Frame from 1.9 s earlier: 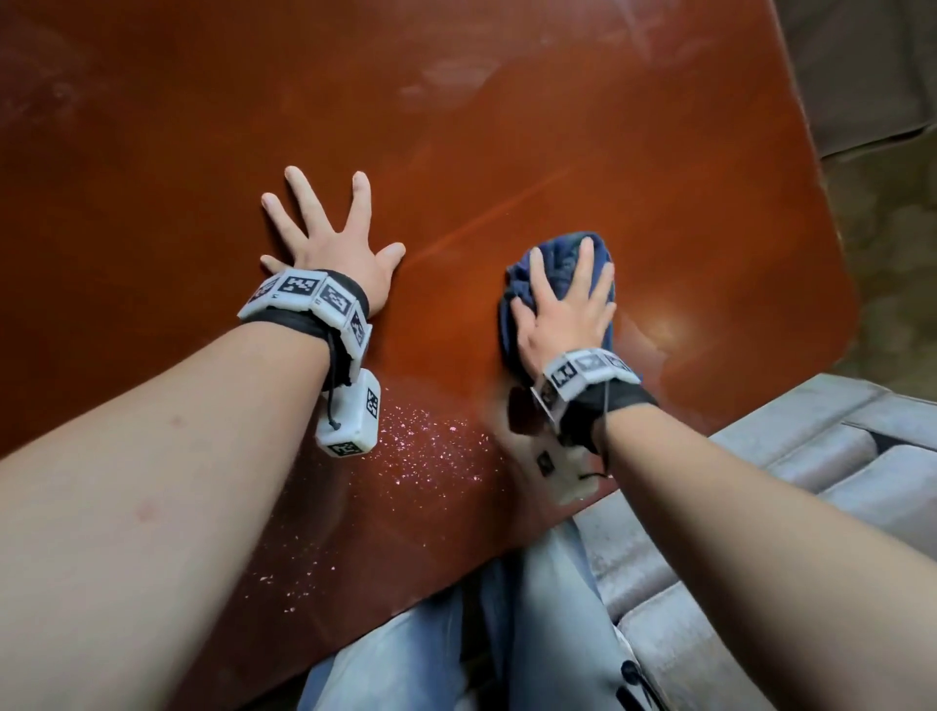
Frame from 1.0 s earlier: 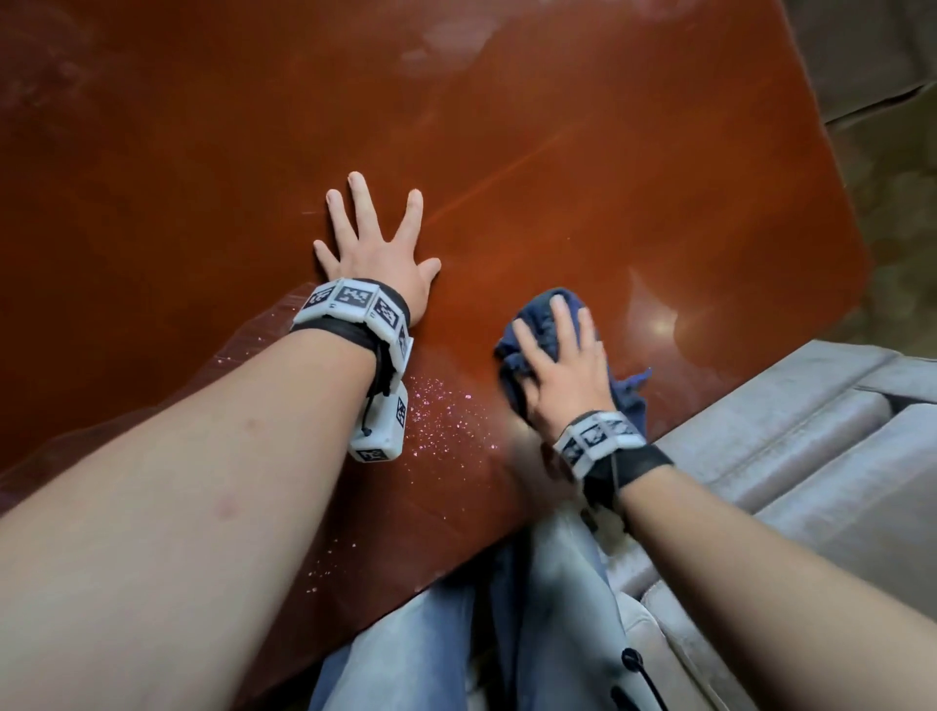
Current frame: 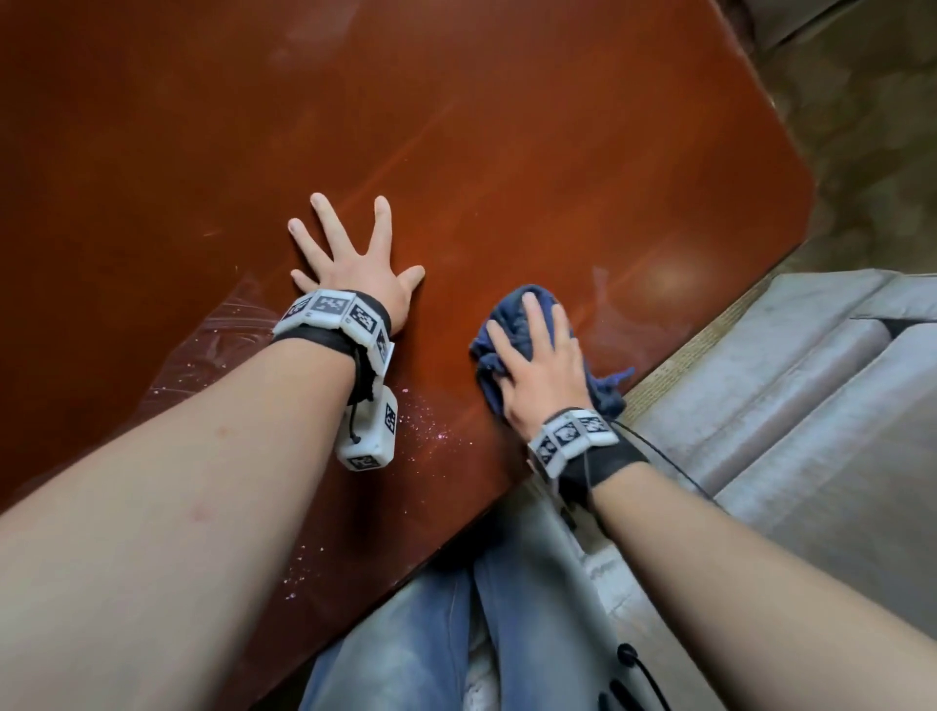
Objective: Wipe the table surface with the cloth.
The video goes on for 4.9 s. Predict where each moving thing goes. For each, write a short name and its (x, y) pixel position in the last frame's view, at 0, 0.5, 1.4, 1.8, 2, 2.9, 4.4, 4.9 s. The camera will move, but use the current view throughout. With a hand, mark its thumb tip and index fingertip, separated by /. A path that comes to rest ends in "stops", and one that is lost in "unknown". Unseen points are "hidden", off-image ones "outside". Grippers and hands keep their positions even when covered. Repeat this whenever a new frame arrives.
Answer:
dark blue cloth: (536, 355) (540, 364) (620, 318) (651, 328) (573, 356) (518, 352) (300, 291) (301, 333)
left hand: (419, 265)/(380, 198) (420, 266)/(379, 197) (510, 304)/(482, 239) (506, 315)/(483, 250) (497, 317)/(481, 253) (297, 251)/(264, 188) (115, 352)/(63, 308) (113, 362)/(56, 317)
right hand: (500, 374)/(492, 318) (499, 384)/(490, 335) (578, 336)/(585, 286) (619, 340)/(625, 290) (530, 381)/(534, 329) (483, 363)/(485, 317) (261, 301)/(244, 246) (273, 352)/(245, 304)

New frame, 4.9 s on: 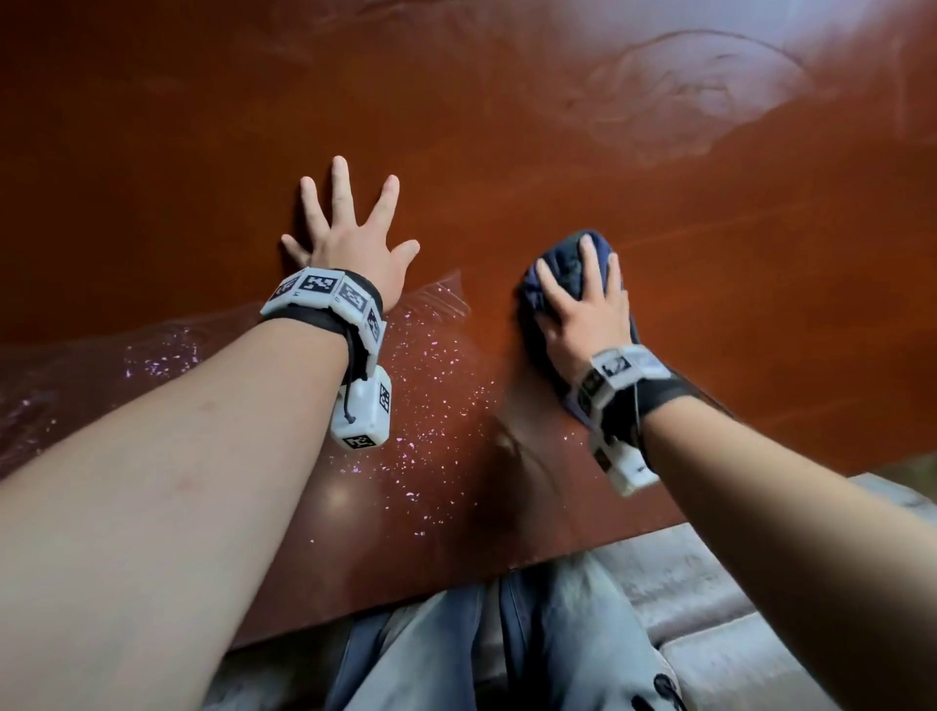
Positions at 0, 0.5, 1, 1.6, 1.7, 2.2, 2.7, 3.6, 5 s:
dark blue cloth: (577, 308) (568, 341) (542, 371) (564, 401) (591, 361) (592, 443) (578, 468) (684, 458) (528, 533)
left hand: (411, 242)/(392, 177) (411, 243)/(392, 178) (412, 243)/(393, 178) (414, 242)/(392, 178) (427, 240)/(398, 173) (518, 275)/(505, 208) (541, 321)/(539, 259) (562, 398)/(568, 342) (549, 424)/(570, 369)
right hand: (537, 310)/(539, 258) (529, 354)/(522, 303) (507, 395)/(494, 346) (520, 420)/(513, 370) (554, 369)/(557, 313) (547, 469)/(546, 415) (530, 491)/(527, 443) (653, 449)/(668, 405) (493, 545)/(501, 501)

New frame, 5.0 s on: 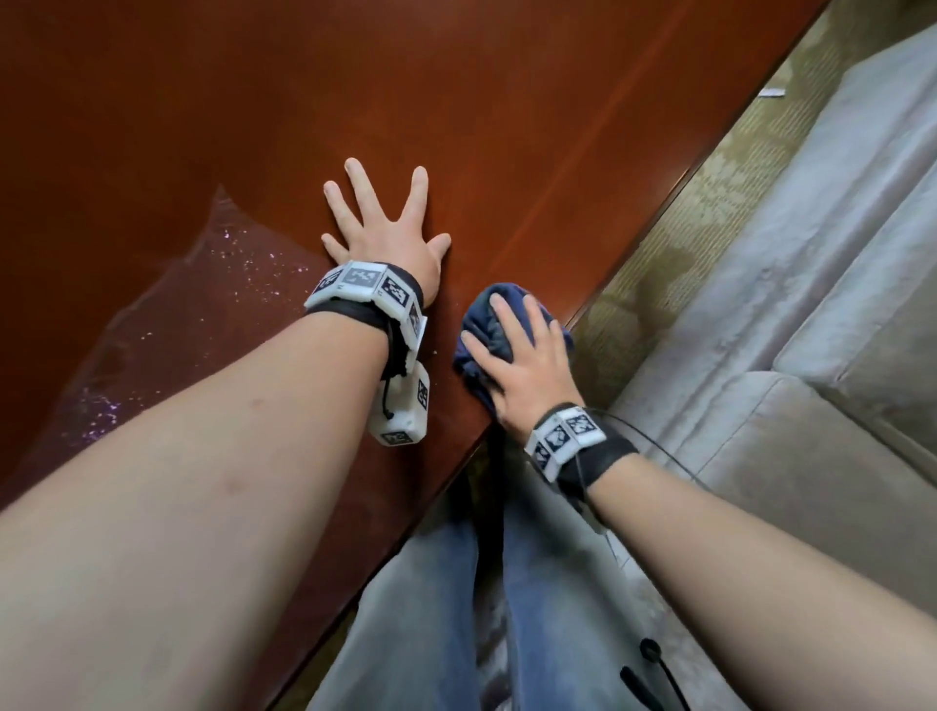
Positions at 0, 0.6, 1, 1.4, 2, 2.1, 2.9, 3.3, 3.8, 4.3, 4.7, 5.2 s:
dark blue cloth: (511, 346) (534, 287) (464, 302) (445, 209) (369, 198) (331, 257) (313, 303) (208, 288) (191, 256) (244, 279) (305, 371) (267, 403)
left hand: (444, 233)/(418, 165) (416, 230)/(393, 159) (377, 195)/(349, 125) (302, 167)/(258, 100) (170, 220)/(116, 166) (163, 227)/(110, 175) (111, 277)/(63, 229) (86, 309)/(34, 264) (66, 340)/(11, 299) (68, 345)/(11, 303) (68, 347)/(10, 305) (68, 339)/(7, 300)
right hand: (484, 378)/(469, 338) (494, 295)/(498, 246) (420, 330)/(412, 285) (394, 227)/(397, 178) (324, 217)/(317, 164) (290, 281)/(274, 234) (282, 337)/(267, 303) (176, 335)/(140, 290) (153, 288)/(128, 238) (206, 301)/(192, 255) (298, 413)/(251, 381) (258, 450)/(213, 418)

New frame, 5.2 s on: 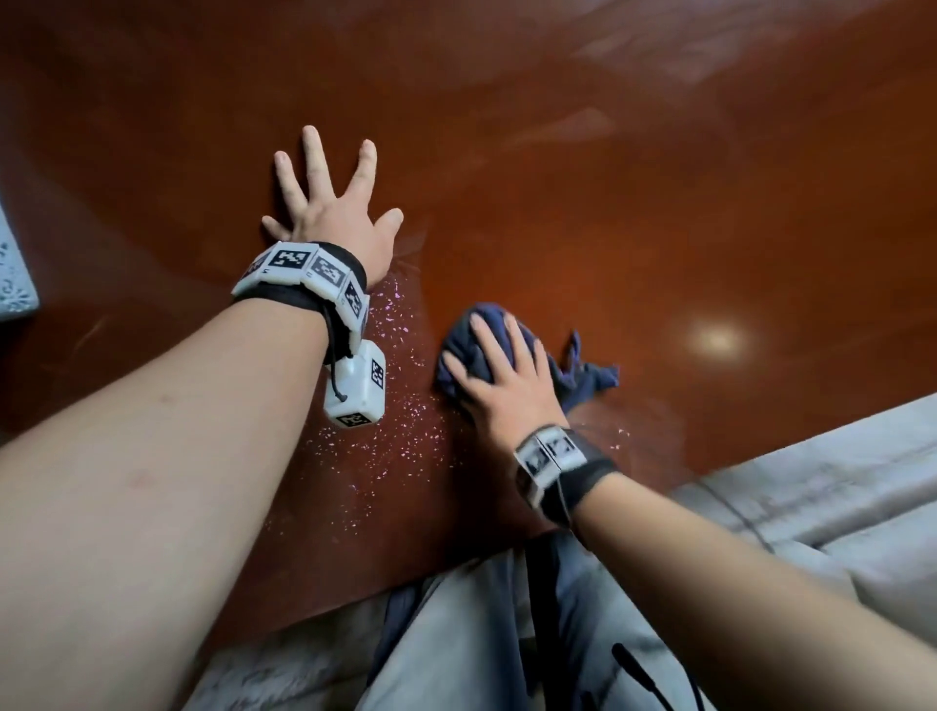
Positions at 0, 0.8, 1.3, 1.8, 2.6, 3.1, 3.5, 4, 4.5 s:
dark blue cloth: (507, 367) (640, 381) (644, 433) (618, 437) (702, 447) (643, 484) (566, 474) (579, 443) (577, 443)
left hand: (395, 212)/(369, 144) (539, 255)/(534, 187) (548, 296)/(544, 232) (555, 329)/(554, 268) (560, 367)/(555, 310) (554, 389)/(553, 331) (548, 399)/(554, 341) (527, 381)/(542, 324) (519, 357)/(536, 297)
right hand: (468, 399)/(452, 350) (598, 390)/(601, 343) (604, 441)/(598, 400) (577, 460)/(575, 415) (675, 466)/(676, 416) (622, 512)/(618, 465) (527, 495)/(532, 452) (533, 446)/(552, 402) (530, 442)/(553, 397)

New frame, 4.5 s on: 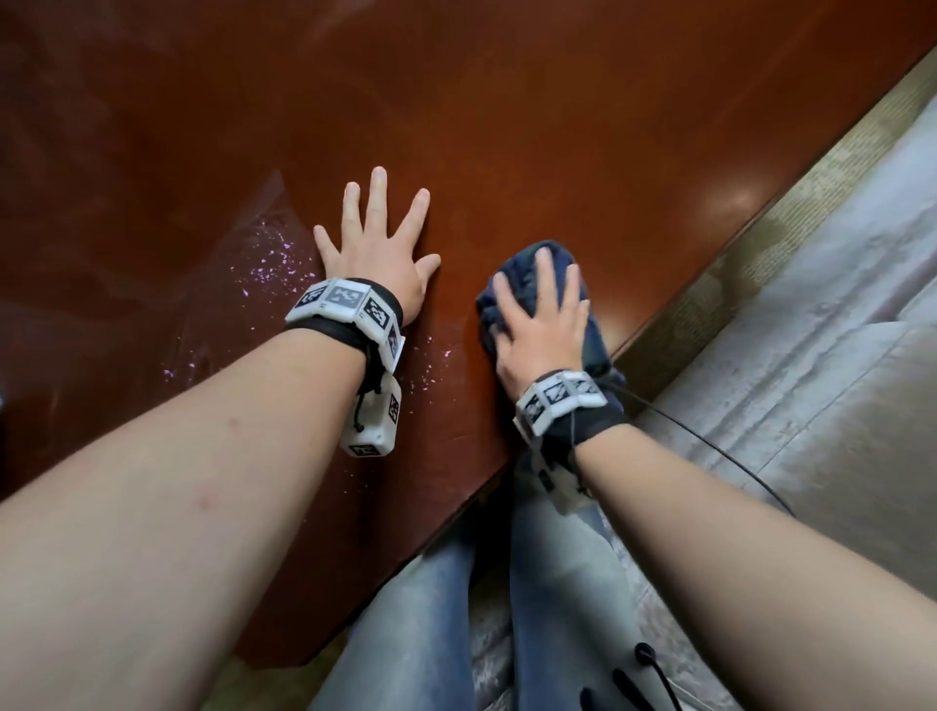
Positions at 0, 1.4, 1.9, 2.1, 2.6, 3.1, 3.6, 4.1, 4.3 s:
dark blue cloth: (539, 311) (461, 228) (350, 133) (291, 164) (336, 170) (367, 235) (351, 278) (332, 308) (254, 243)
left hand: (435, 252)/(421, 186) (237, 173)/(197, 115) (168, 238)/(123, 188) (166, 258)/(121, 208) (171, 267)/(124, 215) (162, 276)/(121, 226) (156, 286)/(115, 237) (130, 303)/(90, 256) (128, 306)/(88, 259)
right hand: (493, 333)/(493, 278) (406, 227)/(424, 178) (296, 140)/(306, 87) (242, 187)/(240, 130) (282, 177)/(289, 121) (320, 243)/(324, 194) (303, 295)/(305, 256) (285, 336)/(282, 296) (203, 268)/(193, 216)

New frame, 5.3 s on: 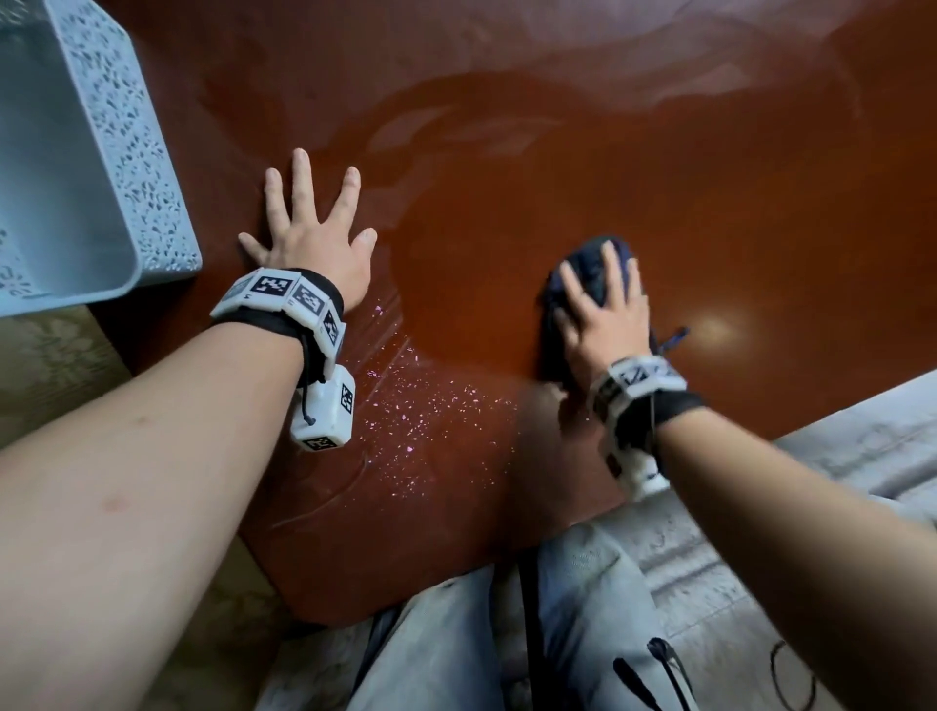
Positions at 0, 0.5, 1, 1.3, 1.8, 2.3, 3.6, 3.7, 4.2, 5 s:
dark blue cloth: (594, 308) (568, 387) (571, 393) (671, 413) (653, 451) (628, 463) (575, 481) (598, 458) (578, 478) (628, 445)
left hand: (368, 233)/(353, 171) (412, 225)/(373, 158) (511, 279)/(495, 214) (539, 319)/(531, 256) (557, 351)/(548, 289) (566, 360)/(557, 300) (492, 298)/(510, 238) (492, 298)/(510, 238) (495, 299)/(511, 238) (520, 336)/(529, 274)
right hand: (552, 306)/(556, 268) (525, 406)/(520, 367) (527, 405)/(527, 365) (636, 391)/(645, 352) (621, 452)/(616, 415) (596, 474)/(589, 437) (538, 466)/(546, 430) (570, 425)/(590, 393) (544, 461)/(551, 426) (593, 422)/(622, 391)

